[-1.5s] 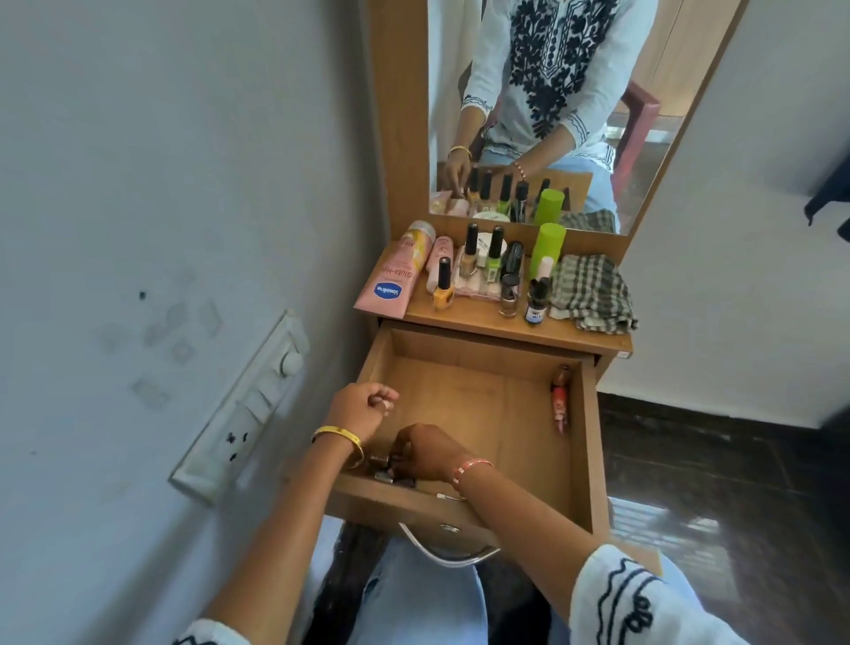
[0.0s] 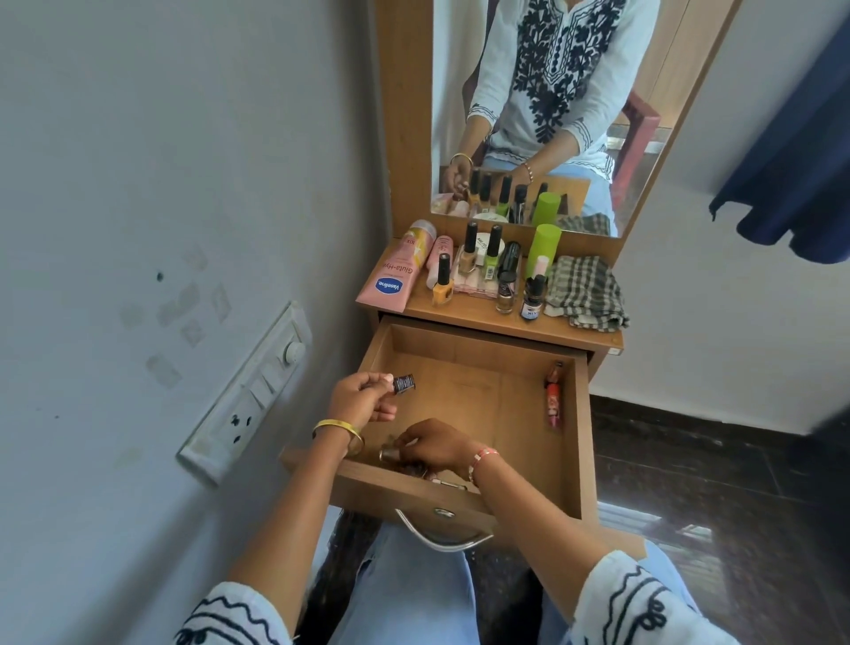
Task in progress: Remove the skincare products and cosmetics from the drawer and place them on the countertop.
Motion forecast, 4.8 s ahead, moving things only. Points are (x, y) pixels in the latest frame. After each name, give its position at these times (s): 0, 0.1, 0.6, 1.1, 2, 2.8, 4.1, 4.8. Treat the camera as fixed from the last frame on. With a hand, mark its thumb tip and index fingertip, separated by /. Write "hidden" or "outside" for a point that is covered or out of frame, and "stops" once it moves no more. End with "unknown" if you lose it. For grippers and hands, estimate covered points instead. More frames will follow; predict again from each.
pinkish nail polish bottle with black patterned cap: (396, 386) (392, 380) (398, 369) (434, 324) (460, 292) (472, 289) stops
silvery nail polish bottle with black patterned cap: (397, 457) (413, 442) (445, 394) (474, 332) (479, 281) (488, 289) stops
pink lip balm tube with orange cap: (552, 404) (552, 404) (552, 404) (552, 404) (552, 404) (552, 404) (552, 404) (469, 391)
left hand: (389, 378)/(392, 381) (380, 366)/(389, 382) (397, 361)/(400, 371) (430, 322)/(439, 324) (467, 301)/(455, 285) (469, 302)/(459, 282) (424, 387)/(437, 387) (471, 384)/(482, 404)
right hand: (393, 455)/(398, 458) (405, 437)/(396, 444) (445, 395)/(437, 377) (470, 323)/(471, 308) (485, 269)/(471, 250) (494, 270)/(480, 258) (502, 395)/(502, 386) (487, 410)/(485, 400)

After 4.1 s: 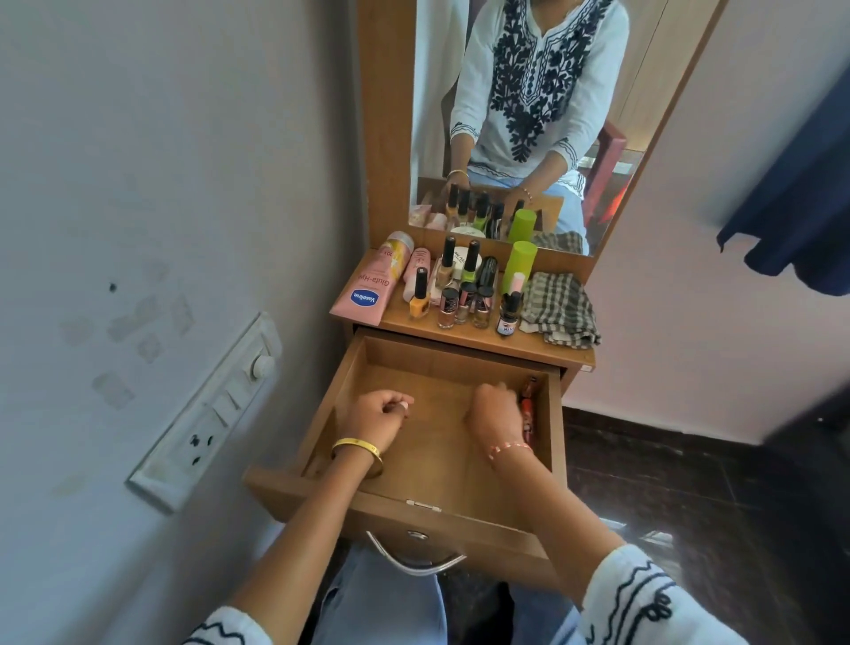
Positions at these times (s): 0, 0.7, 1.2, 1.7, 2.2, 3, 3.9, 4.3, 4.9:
pink lip balm tube with orange cap: (527, 419) (445, 406) (430, 407) (432, 410) (454, 396) (482, 347) (489, 307) (515, 283) (506, 282)
small brown cosmetic vial with dark cap: (530, 390) (530, 390) (520, 382) (509, 374) (498, 366) (525, 314) stops
left hand: (399, 403)/(412, 403) (447, 400)/(458, 420) (426, 400)/(438, 394) (430, 400)/(444, 395) (455, 386)/(456, 381) (486, 338)/(485, 334) (481, 308)/(483, 312) (468, 313)/(466, 315) (446, 319)/(450, 322)
right hand: (477, 410)/(478, 402) (462, 426)/(460, 416) (531, 388)/(522, 378) (530, 387)/(523, 383) (511, 364)/(510, 367) (534, 325)/(526, 320) (505, 320)/(507, 313) (535, 273)/(533, 266) (511, 293)/(507, 288)

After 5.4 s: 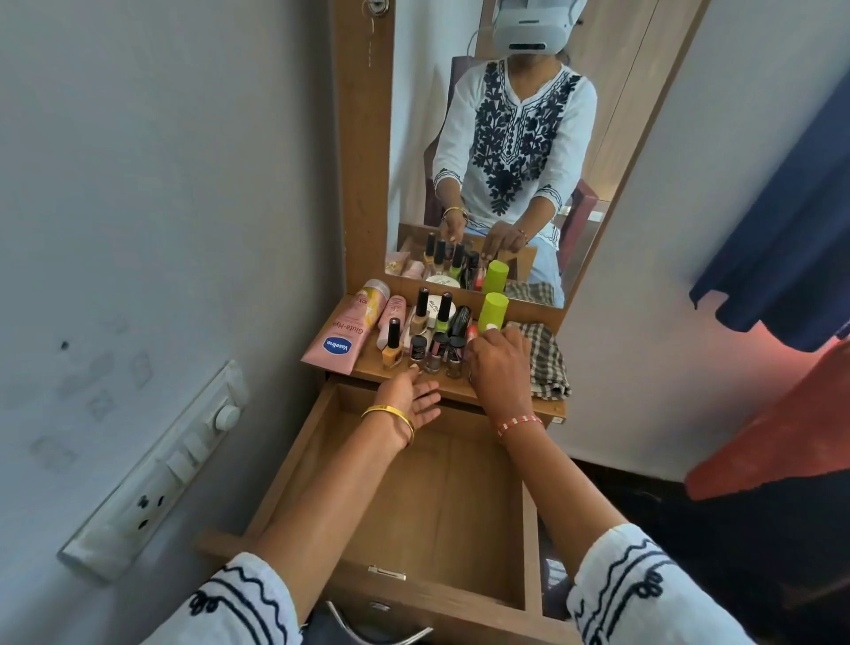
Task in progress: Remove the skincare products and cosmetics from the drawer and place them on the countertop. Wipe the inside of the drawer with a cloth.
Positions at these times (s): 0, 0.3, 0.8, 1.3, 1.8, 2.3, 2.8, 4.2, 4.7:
checkered cloth: (545, 360) (545, 360) (545, 360) (562, 361) (583, 360) (560, 482) (476, 519) (406, 523) (416, 491)
left hand: (417, 372)/(423, 375) (415, 378)/(419, 377) (477, 403)/(491, 405) (484, 403)/(494, 404) (494, 396)/(498, 386) (482, 401)/(502, 421) (445, 461)/(445, 457) (343, 452)/(360, 454) (304, 437)/(303, 414)
right hand: (473, 346)/(477, 350) (472, 345)/(476, 345) (558, 368)/(575, 371) (541, 366)/(555, 367) (561, 345)/(572, 338) (529, 429)/(537, 426) (482, 446)/(478, 448) (434, 495)/(425, 471) (468, 466)/(485, 450)

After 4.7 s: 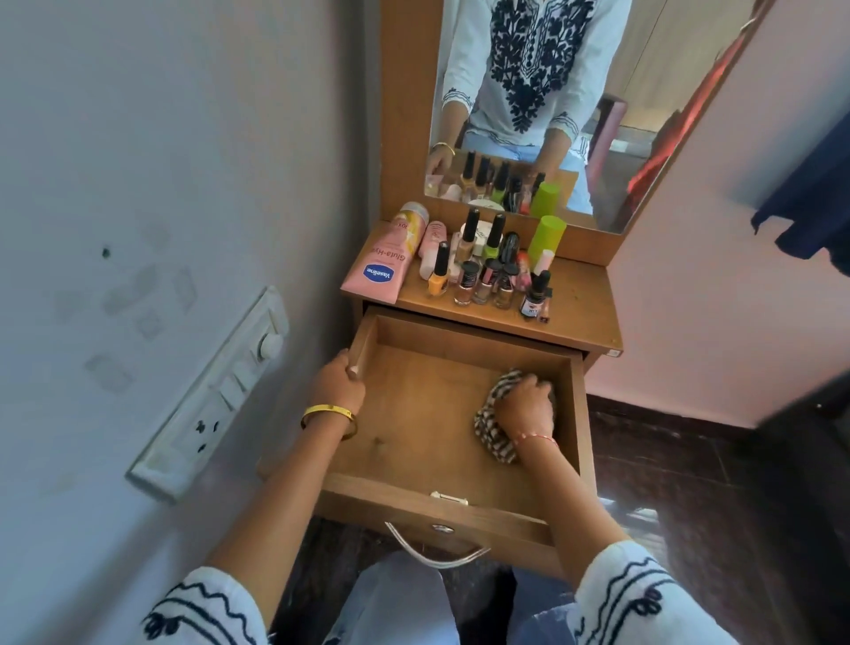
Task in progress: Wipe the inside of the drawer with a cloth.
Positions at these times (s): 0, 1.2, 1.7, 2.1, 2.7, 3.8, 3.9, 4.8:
checkered cloth: (502, 415) (392, 372) (480, 398) (495, 466) (386, 449) (430, 468) (376, 458) (362, 447)
left hand: (347, 367)/(343, 346) (344, 363)/(342, 342) (344, 374)/(339, 343) (343, 379)/(340, 344) (340, 374)/(339, 344) (344, 375)/(358, 363) (343, 376)/(357, 362) (339, 380)/(349, 361)
right hand: (512, 398)/(529, 382) (377, 366)/(381, 339) (472, 393)/(482, 365) (487, 435)/(511, 409) (378, 468)/(361, 419) (423, 472)/(416, 459) (371, 460)/(361, 445) (357, 461)/(341, 434)

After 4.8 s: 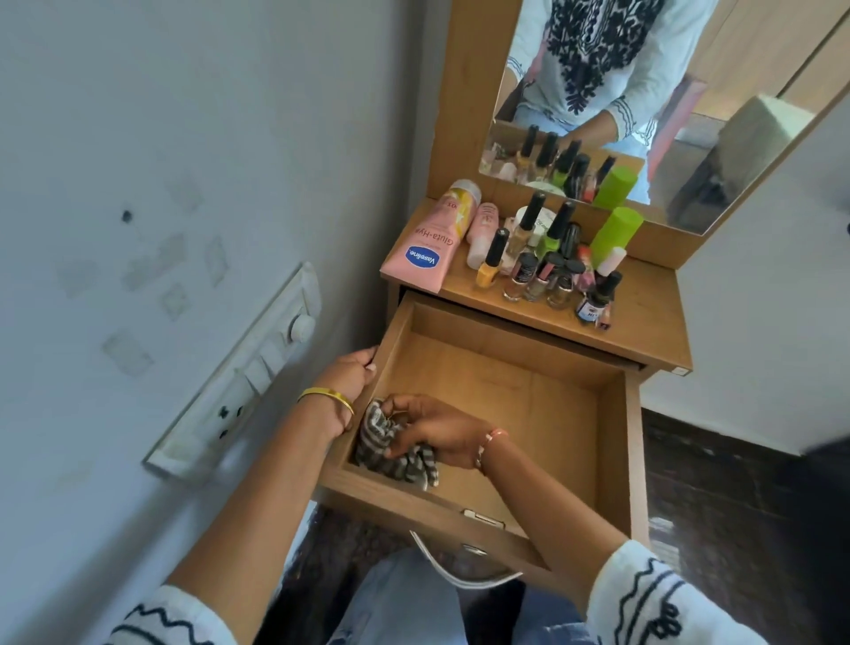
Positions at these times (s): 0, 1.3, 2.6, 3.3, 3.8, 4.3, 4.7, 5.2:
checkered cloth: (392, 447) (541, 507) (619, 433) (606, 496) (545, 456) (533, 458) (579, 400) (607, 474)
left hand: (371, 369)/(382, 348) (392, 370)/(414, 332) (404, 385)/(382, 335) stops
right hand: (385, 461)/(370, 431) (507, 475)/(526, 480) (565, 422)/(568, 415) (552, 500)/(561, 485) (553, 438)/(546, 419) (535, 477)/(538, 420) (583, 407)/(579, 377) (567, 496)/(582, 481)

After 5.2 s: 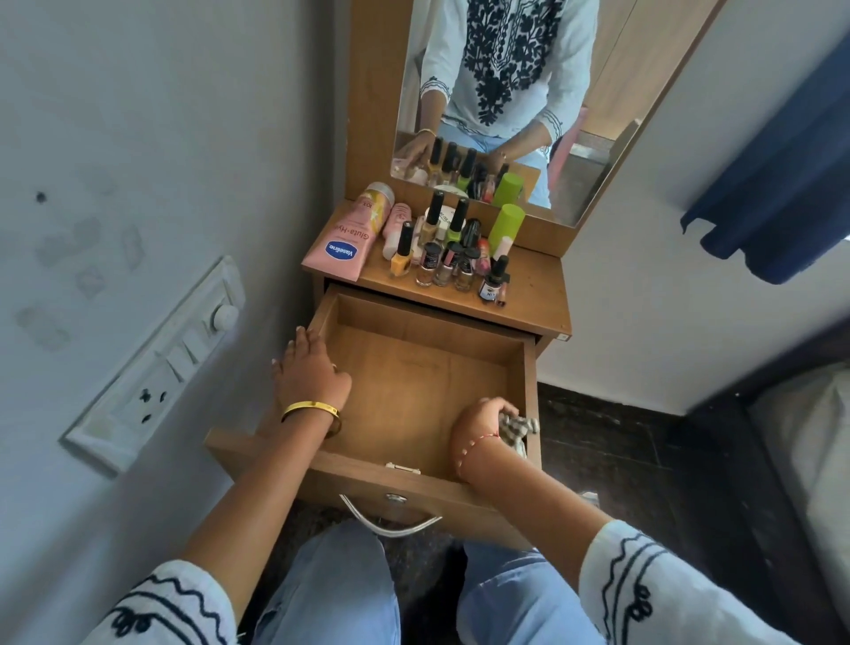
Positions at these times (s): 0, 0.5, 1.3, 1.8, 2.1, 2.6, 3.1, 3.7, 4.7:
checkered cloth: (511, 430) (454, 426) (396, 335) (374, 349) (472, 367) (378, 339) (323, 436) (354, 342) (436, 421)
left hand: (326, 364)/(309, 322) (321, 361)/(311, 327) (303, 356)/(301, 322) (299, 356)/(300, 321) (301, 353)/(302, 320) stops
right hand: (481, 452)/(493, 439) (445, 413)/(439, 413) (399, 331)/(431, 318) (391, 334)/(385, 319) (481, 361)/(503, 345) (367, 354)/(387, 327) (311, 443)/(301, 418) (364, 355)/(360, 337) (429, 417)/(449, 391)

